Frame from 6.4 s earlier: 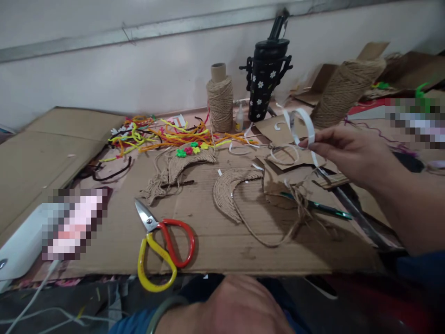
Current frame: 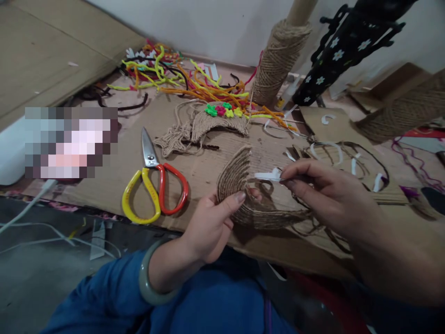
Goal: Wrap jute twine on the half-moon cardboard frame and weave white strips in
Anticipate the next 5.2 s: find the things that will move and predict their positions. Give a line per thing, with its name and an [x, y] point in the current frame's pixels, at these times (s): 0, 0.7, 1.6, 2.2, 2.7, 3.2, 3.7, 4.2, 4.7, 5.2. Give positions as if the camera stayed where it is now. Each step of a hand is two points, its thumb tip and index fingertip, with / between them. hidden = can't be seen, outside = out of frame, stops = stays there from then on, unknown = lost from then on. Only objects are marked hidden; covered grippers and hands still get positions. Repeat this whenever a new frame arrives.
twine-wrapped half-moon cardboard frame: [245, 204] [241, 197] [249, 214] [255, 222] stops
long looped white strip: [270, 175] [259, 170] [283, 160] [273, 175] [276, 184] [263, 181] [258, 174] [266, 165] [343, 124] [350, 159]
short white strip: hidden hidden hidden hidden hidden hidden hidden hidden [290, 181] [290, 198]
left hand: [248, 192]/[256, 191] [242, 185]/[246, 177] [244, 191]/[249, 187] [261, 208]/[269, 153] [276, 200]/[274, 201] [258, 191]/[252, 196] [249, 182]/[243, 188] [255, 178]/[249, 189] [274, 193]/[262, 208] [271, 205]/[266, 216]
right hand: [285, 180]/[279, 180] [276, 173]/[269, 174] [303, 143]/[315, 140] [301, 184]/[292, 184] [286, 199]/[284, 203] [273, 188]/[262, 186] [272, 176]/[267, 182] [276, 152]/[274, 160] [348, 134]/[343, 123] [363, 157]/[355, 140]

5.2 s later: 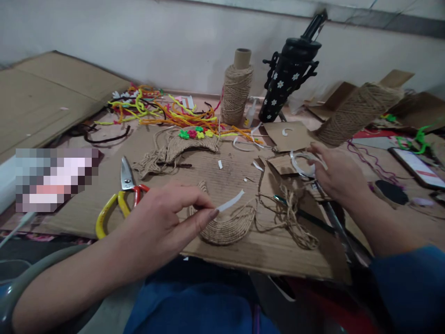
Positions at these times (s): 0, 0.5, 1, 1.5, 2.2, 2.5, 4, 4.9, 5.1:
twine-wrapped half-moon cardboard frame: [222, 230] [222, 230] [222, 230] [210, 225] [210, 226] [219, 219] [208, 211] stops
short white strip: [230, 202] [221, 216] [262, 168] [230, 197] [240, 209] [249, 218] [220, 209] [216, 207] [216, 206]
left hand: [214, 210]/[212, 220] [214, 216]/[214, 225] [181, 243]/[174, 199] [173, 253]/[169, 222] [218, 226]/[222, 217] [224, 216]/[226, 208] [222, 213]/[226, 207] [223, 213]/[227, 207] [224, 216]/[225, 207]
right hand: [310, 161]/[303, 148] [229, 212]/[230, 219] [246, 217]/[247, 173] [223, 240]/[216, 205] unknown

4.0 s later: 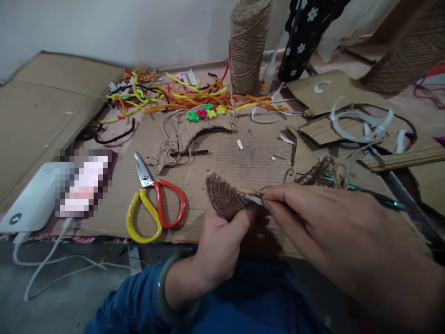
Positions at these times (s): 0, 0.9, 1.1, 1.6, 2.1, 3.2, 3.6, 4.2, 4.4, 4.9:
twine-wrapped half-moon cardboard frame: [240, 202] [236, 202] [235, 202] [234, 202] [233, 202] [236, 205] [234, 204] [234, 205] [231, 204] [227, 204]
short white strip: [254, 199] [249, 197] [248, 196] [248, 198] [246, 196] [252, 205] [261, 209] [253, 204] [256, 209] [250, 203]
left hand: [258, 203]/[262, 195] [258, 203]/[262, 195] [261, 207]/[260, 196] [259, 202]/[260, 197] [259, 203]/[260, 197] [265, 213]/[262, 210] [262, 203]/[260, 202] [256, 202]/[259, 202] [254, 202]/[258, 204] [252, 202]/[254, 202]
right hand: [276, 201]/[269, 205] [263, 199]/[260, 204] [265, 202]/[263, 208] [263, 205]/[262, 215] [263, 201]/[258, 204] [270, 214]/[262, 208] [289, 229]/[276, 217] [296, 224]/[283, 219] [296, 231]/[281, 227] [299, 216]/[283, 220]

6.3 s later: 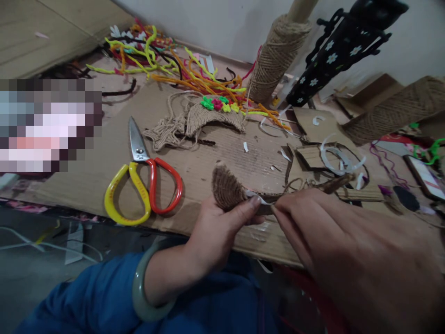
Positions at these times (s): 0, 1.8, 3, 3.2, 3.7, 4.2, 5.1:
twine-wrapped half-moon cardboard frame: [238, 195] [259, 211] [256, 203] [253, 201] [255, 203] [264, 211] outside
short white strip: [259, 199] [261, 198] [264, 191] [260, 191] [259, 193] [272, 199] outside
left hand: [262, 198]/[264, 196] [263, 197]/[267, 194] [259, 192]/[260, 187] [259, 191]/[258, 186] [261, 191]/[260, 182] [269, 196]/[264, 191] outside
right hand: [292, 214]/[285, 225] [276, 191]/[302, 202] unknown

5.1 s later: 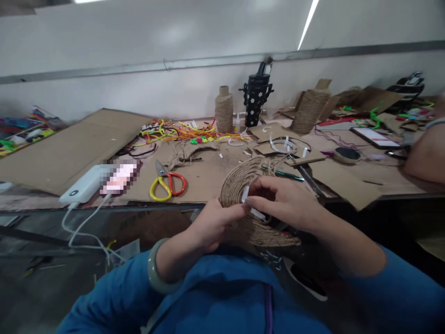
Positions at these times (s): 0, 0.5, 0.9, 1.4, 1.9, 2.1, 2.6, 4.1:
twine-wrapped half-moon cardboard frame: [236, 197] [231, 178] [232, 162] [233, 154] [225, 154] [228, 156] [228, 152] [222, 153]
short white strip: [251, 206] [246, 184] [242, 158] [242, 149] [231, 150] [234, 151] [234, 146] [229, 151]
left hand: [253, 206]/[255, 199] [248, 185]/[252, 180] [244, 155]/[247, 155] [244, 146]/[244, 145] [235, 144]/[235, 146] [237, 147]/[236, 148] [235, 142]/[234, 145] [231, 151]/[232, 149]
right hand: [248, 198]/[249, 200] [240, 170]/[245, 180] [235, 142]/[239, 154] [236, 134]/[238, 146] [233, 148]/[237, 157] [232, 158]/[238, 164] [234, 156]/[238, 162] [230, 147]/[232, 155]

